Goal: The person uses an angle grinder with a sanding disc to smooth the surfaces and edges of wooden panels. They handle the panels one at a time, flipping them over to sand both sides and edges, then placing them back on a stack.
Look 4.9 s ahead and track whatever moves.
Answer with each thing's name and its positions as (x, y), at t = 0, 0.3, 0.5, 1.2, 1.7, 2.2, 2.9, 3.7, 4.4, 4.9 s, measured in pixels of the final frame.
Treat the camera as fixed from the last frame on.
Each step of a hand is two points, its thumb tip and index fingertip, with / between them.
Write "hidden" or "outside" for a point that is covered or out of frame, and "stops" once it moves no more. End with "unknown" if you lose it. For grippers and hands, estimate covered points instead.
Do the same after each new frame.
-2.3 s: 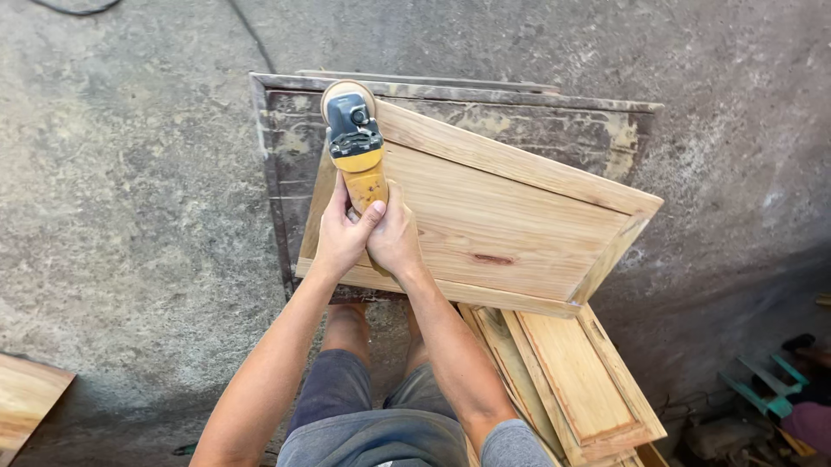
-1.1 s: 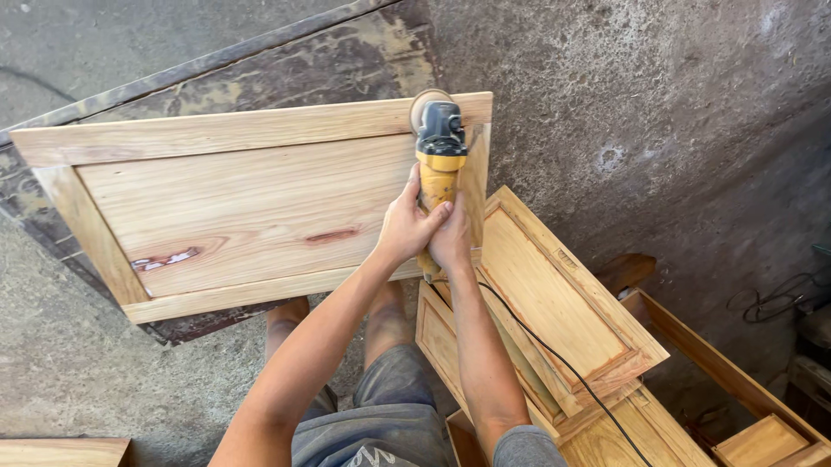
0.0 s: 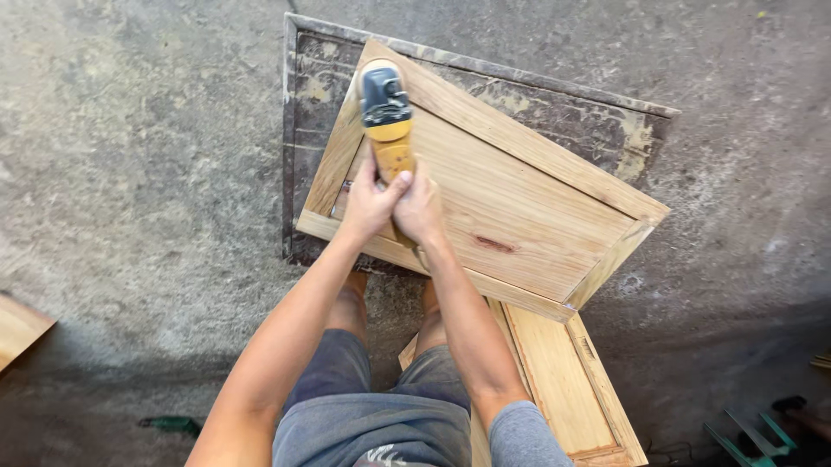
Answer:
yellow angle grinder with sanding disc: (392, 149) (425, 171) (497, 198) (631, 316) (605, 421) outside outside outside outside outside
wooden door panel with dark knots: (474, 201) (474, 201) (474, 201) (474, 201) (474, 201) (474, 201) (474, 201) (474, 201) (450, 177) (461, 201)
left hand: (412, 179)/(387, 140) (439, 200)/(414, 157) (509, 228)/(480, 183) (553, 300)/(565, 262) (435, 272)/(468, 252) (343, 282)/(363, 239) (392, 276)/(412, 250) (519, 288)/(538, 243) (400, 236)/(424, 217) (432, 240)/(455, 208)
right hand: (385, 183)/(404, 166) (410, 199)/(432, 185) (476, 223)/(497, 214) (605, 326)/(618, 314) (583, 425)/(593, 411) outside outside outside outside/(512, 463) outside/(507, 461)

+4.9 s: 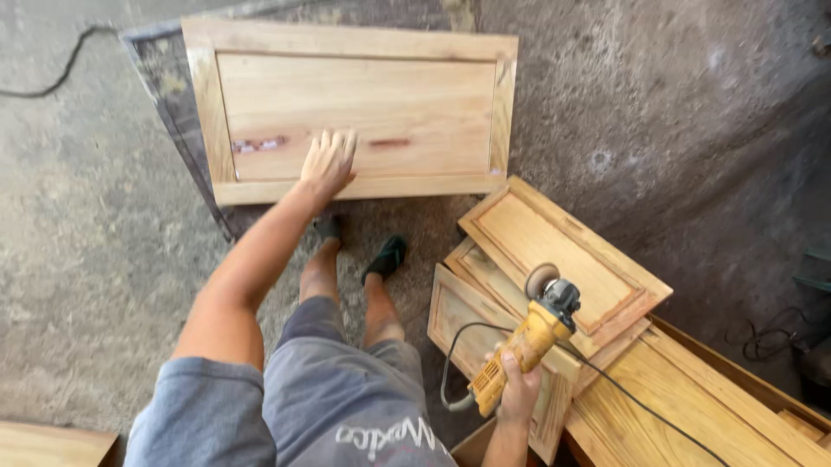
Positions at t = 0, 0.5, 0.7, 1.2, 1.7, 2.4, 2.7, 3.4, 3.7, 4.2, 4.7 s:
yellow angle grinder with sanding disc: (530, 340) (526, 344) (536, 349) (602, 321) (693, 190) (686, 188) (652, 188) (672, 186) (687, 203) (674, 208) (672, 214)
wooden door panel with dark knots: (356, 117) (347, 112) (348, 126) (364, 150) (338, 107) (366, 144) (354, 146) (351, 113) (348, 107) (358, 112) (361, 117)
left hand: (353, 166)/(353, 125) (335, 178)/(336, 163) (337, 199)/(342, 181) (340, 207)/(367, 173) (355, 114)/(356, 107) (379, 146)/(387, 130) (297, 161)/(304, 150) (275, 128)/(262, 111) (328, 113)/(321, 97) (345, 107)/(347, 98) (359, 117)/(360, 101)
right hand: (507, 349)/(516, 334) (504, 355)/(514, 339) (509, 359)/(518, 344) (574, 332)/(578, 315) (667, 227)/(665, 199) (666, 220)/(658, 191) (634, 218)/(630, 190) (652, 212)/(642, 186) (670, 223)/(662, 197) (663, 225)/(651, 205) (658, 228)/(648, 212)

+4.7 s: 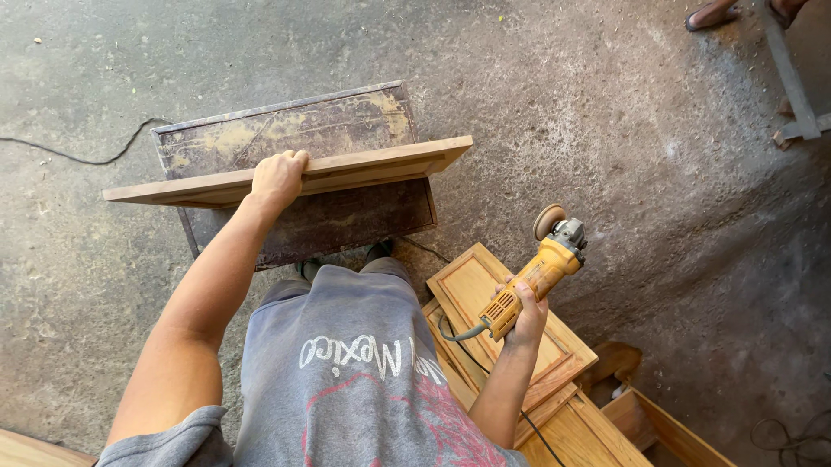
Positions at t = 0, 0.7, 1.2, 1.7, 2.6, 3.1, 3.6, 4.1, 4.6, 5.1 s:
yellow angle grinder with sanding disc: (538, 275) (570, 280) (581, 257) (578, 258) (490, 303) (519, 333) (517, 331) (506, 333) (512, 356) (511, 370)
wooden door panel with dark knots: (301, 175) (341, 170) (325, 170) (349, 138) (246, 129) (170, 71) (219, 206) (234, 225) (264, 226) (270, 210)
left hand: (299, 175)/(301, 164) (337, 172)/(348, 157) (260, 185)/(260, 166) (264, 163)/(258, 141) (157, 188)/(145, 174) (148, 172)/(132, 160) (250, 195)/(250, 186) (126, 236)/(129, 240) (283, 239)/(277, 234) (296, 219)/(289, 213)
right hand: (521, 284)/(523, 272) (552, 287)/(548, 279) (563, 266)/(565, 255) (559, 266)/(559, 257) (469, 309)/(479, 293) (496, 343)/(504, 329) (493, 334)/(504, 320) (488, 337)/(486, 328) (489, 354)/(490, 345) (486, 363)/(490, 353)

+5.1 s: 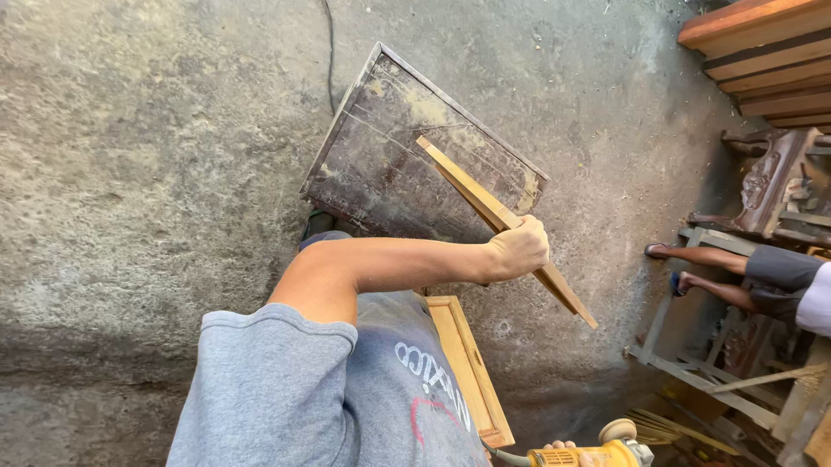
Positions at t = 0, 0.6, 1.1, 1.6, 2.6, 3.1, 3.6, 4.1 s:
yellow angle grinder with sanding disc: (600, 454) (595, 449) (566, 439) outside outside (548, 358) (586, 348) (583, 300)
wooden door panel with dark knots: (500, 223) (509, 224) (567, 219) (646, 320) (602, 288) (620, 294) (637, 274) (630, 297)
left hand: (526, 251)/(523, 242) (497, 210)/(496, 204) (621, 321)/(638, 304) (663, 262)/(681, 250) (577, 229)/(603, 207) (583, 215)/(610, 199) (624, 195)/(648, 177) (617, 185)/(643, 175)
right hand: (577, 439)/(570, 431) (581, 441)/(579, 431) (554, 433)/(551, 426) outside outside/(572, 465) (488, 363)/(531, 354) (532, 342)/(570, 348) (536, 297)/(592, 305)

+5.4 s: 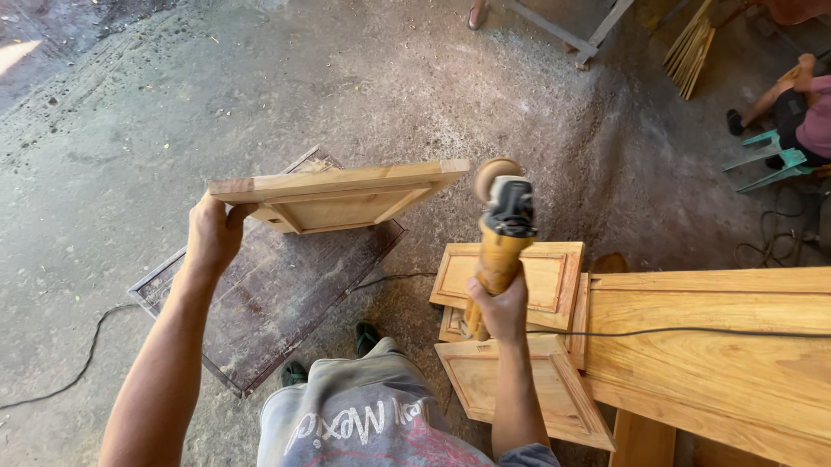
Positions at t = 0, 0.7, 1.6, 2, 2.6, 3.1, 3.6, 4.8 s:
yellow angle grinder with sanding disc: (500, 252) (555, 244) (355, 257) (241, 337) (257, 307) (388, 173) (458, 172) (297, 296)
wooden door panel with dark knots: (340, 200) (325, 162) (212, 245) (190, 258) (185, 285) (222, 262) (241, 217) (250, 275)
left hand: (252, 202)/(245, 186) (459, 187)/(423, 149) (153, 292)/(129, 280) (154, 308)/(113, 294) (149, 327)/(129, 312) (168, 336)/(145, 323) (226, 258)/(208, 272) (181, 347)/(179, 336)
right hand: (471, 283)/(486, 262) (525, 267)/(541, 248) (355, 308)/(350, 273) (253, 385)/(245, 344) (265, 357)/(259, 316) (380, 214)/(380, 185) (448, 207)/(450, 183) (302, 334)/(297, 306)

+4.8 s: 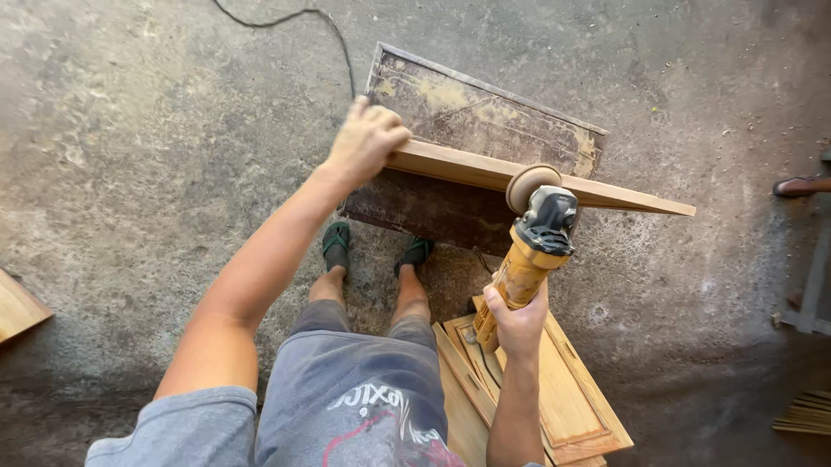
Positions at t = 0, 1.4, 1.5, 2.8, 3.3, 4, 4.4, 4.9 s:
yellow angle grinder with sanding disc: (527, 263) (457, 206) (511, 217) (539, 299) (472, 321) (442, 326) (442, 329) (607, 304)
wooden door panel with dark knots: (500, 175) (505, 151) (512, 157) (534, 171) (475, 189) (475, 190) (477, 191) (496, 203)
left hand: (391, 143)/(402, 135) (377, 138)/(378, 123) (375, 138)/(374, 126) (392, 192)/(392, 175) (390, 227)/(388, 212) (394, 239)/(395, 229) stops
right hand: (489, 289)/(512, 265) (436, 240)/(463, 213) (485, 248)/(512, 226) (510, 333)/(523, 308) (446, 361)/(465, 327) (425, 371)/(445, 336) (427, 374)/(448, 334) (590, 335)/(595, 317)

